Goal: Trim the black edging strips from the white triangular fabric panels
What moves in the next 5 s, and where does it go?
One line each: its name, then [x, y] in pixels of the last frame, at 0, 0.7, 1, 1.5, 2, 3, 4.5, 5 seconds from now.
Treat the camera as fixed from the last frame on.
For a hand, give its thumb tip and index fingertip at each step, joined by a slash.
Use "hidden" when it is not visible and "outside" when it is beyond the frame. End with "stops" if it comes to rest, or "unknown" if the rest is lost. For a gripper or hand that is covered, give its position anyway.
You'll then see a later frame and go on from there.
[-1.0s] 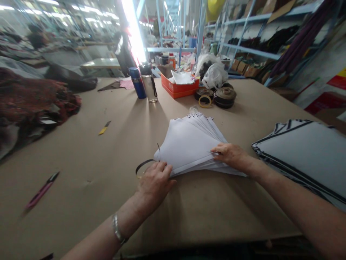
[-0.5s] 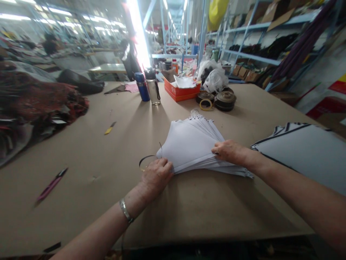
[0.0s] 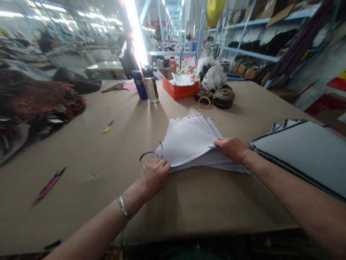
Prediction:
white triangular fabric panel: [185, 141] [209, 178] [208, 172] stops
black edging tape with tan backing: [146, 154] [156, 192] [169, 192] [188, 204] [196, 199] [202, 201] [226, 205] [223, 205]
small blade with yellow handle: hidden [261, 216] [237, 202] [195, 177] [222, 187] [228, 192] [294, 210] [286, 210]
left hand: [165, 168]/[167, 171] [169, 216]/[171, 221] [191, 237]/[187, 243] [197, 249]/[191, 255] [187, 210]/[191, 205] [192, 207]/[198, 207] [202, 205]/[192, 216] [198, 205]/[189, 216]
right hand: [219, 144]/[217, 146] [271, 215]/[255, 203] [233, 205]/[227, 197] [188, 187]/[188, 188] [206, 199]/[206, 202] [211, 200]/[211, 203] [277, 205]/[275, 208] [273, 204]/[272, 210]

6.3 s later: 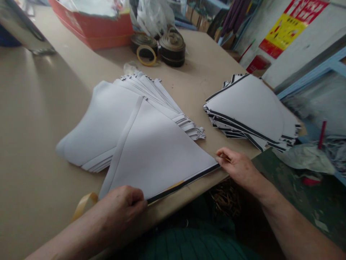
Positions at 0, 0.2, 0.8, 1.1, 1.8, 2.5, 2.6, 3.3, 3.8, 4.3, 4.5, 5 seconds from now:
white triangular fabric panel: [152, 152] [152, 152] [152, 152] [152, 152] [152, 152] [152, 152] [152, 152] [152, 152] [152, 152] [152, 152] [152, 152] [174, 181]
black edging tape with tan backing: [178, 186] [174, 189] [137, 214] [124, 221] [125, 219] outside outside [104, 240] [108, 230] [121, 234] [134, 221] [139, 199]
small blade with yellow handle: [224, 157] [208, 160] [203, 167] [204, 166] [206, 166] [128, 232] [125, 233] [120, 223] [120, 227] [163, 180] [182, 135] [208, 158]
left hand: [144, 205]/[134, 220] [144, 204]/[137, 220] outside outside unknown
right hand: [216, 159]/[216, 159] [204, 166]/[200, 164] [197, 176]/[196, 167] [197, 176]/[197, 165] [199, 176]/[200, 165] [137, 220]/[124, 232] [134, 225]/[118, 235] [123, 232]/[113, 223] [123, 232]/[111, 227] [155, 176]/[160, 179] [181, 141]/[183, 140] [203, 167]/[202, 168]

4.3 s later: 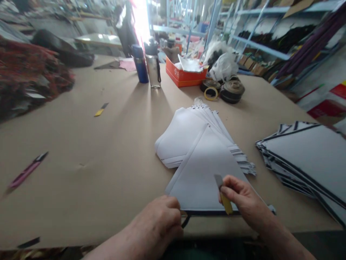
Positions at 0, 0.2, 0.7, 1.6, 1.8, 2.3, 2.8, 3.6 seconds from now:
white triangular fabric panel: [208, 175] [208, 175] [229, 200] [243, 225] stops
black edging tape with tan backing: [185, 220] [188, 217] [194, 200] [236, 210] [232, 207] [237, 189] [230, 180] [229, 180]
small blade with yellow handle: [223, 194] [239, 162] [261, 195] [249, 197] [243, 193] [264, 171] [273, 166] [269, 165]
left hand: [180, 223]/[176, 235] [181, 222]/[181, 228] [189, 204]/[185, 210] [230, 214]/[226, 221] [229, 211]/[223, 218] [226, 206]/[218, 211] [209, 192]/[203, 196] [208, 192]/[202, 195]
right hand: [218, 187]/[218, 192] [238, 167]/[238, 167] [255, 202]/[250, 204] [245, 206]/[236, 201] [236, 203]/[237, 207] [258, 176]/[258, 180] [268, 168]/[264, 171] [265, 168]/[261, 165]

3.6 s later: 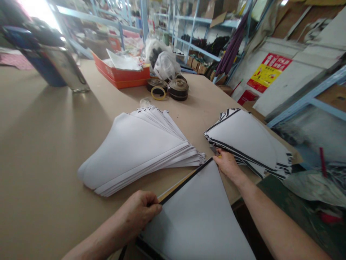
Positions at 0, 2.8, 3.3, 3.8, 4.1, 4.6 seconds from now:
black edging tape with tan backing: [185, 181] outside outside outside [124, 246] outside
small blade with yellow handle: [216, 152] [170, 196] [156, 206] [147, 200] [145, 218] [152, 230]
right hand: [214, 156]/[212, 154] [166, 199]/[170, 201] [155, 207]/[157, 207] [150, 205]/[151, 210] [150, 224]/[143, 228] [149, 225]/[142, 209]

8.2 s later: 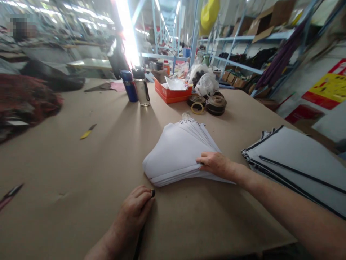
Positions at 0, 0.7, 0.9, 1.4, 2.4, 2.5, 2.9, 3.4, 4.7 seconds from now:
white triangular fabric panel: [174, 152] [188, 182] [195, 184] [195, 186] [192, 183] stops
black edging tape with tan backing: [151, 199] [133, 235] [147, 241] [168, 214] [190, 228] [191, 227] [194, 227] [215, 217] [213, 220]
small blade with yellow handle: [281, 160] [224, 207] [223, 217] [217, 230] [207, 215] [204, 213] [207, 208] [264, 193] [247, 187]
left hand: [152, 198]/[154, 202] [141, 207]/[142, 213] [156, 214]/[157, 223] [167, 222]/[166, 232] [189, 236]/[189, 252] [191, 236]/[192, 252] [194, 241]/[187, 252] [195, 236]/[180, 246] [187, 236]/[177, 250]
right hand: [200, 169]/[199, 167] [227, 205]/[221, 210] [229, 209]/[224, 213] [223, 222]/[213, 223] [194, 230]/[190, 222] [193, 229]/[189, 226] [197, 226]/[202, 227] [255, 197]/[256, 198] [244, 196]/[240, 194]

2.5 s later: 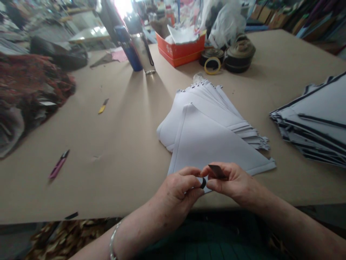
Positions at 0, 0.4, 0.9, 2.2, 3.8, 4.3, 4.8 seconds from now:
black edging tape with tan backing: [203, 183] [207, 183] [229, 177] [226, 179] [170, 206] [141, 213] [134, 217]
small blade with yellow handle: [217, 172] [220, 168] [291, 156] [270, 150] [259, 162] [195, 194] [184, 194]
left hand: [203, 189]/[204, 201] [207, 193]/[200, 200] [207, 190]/[194, 196] [200, 189]/[192, 198] unknown
right hand: [205, 185]/[201, 182] [209, 182]/[215, 184] [279, 160]/[279, 162] [266, 159]/[260, 157] [249, 169]/[252, 163] [197, 194]/[195, 200] [183, 196]/[183, 193]

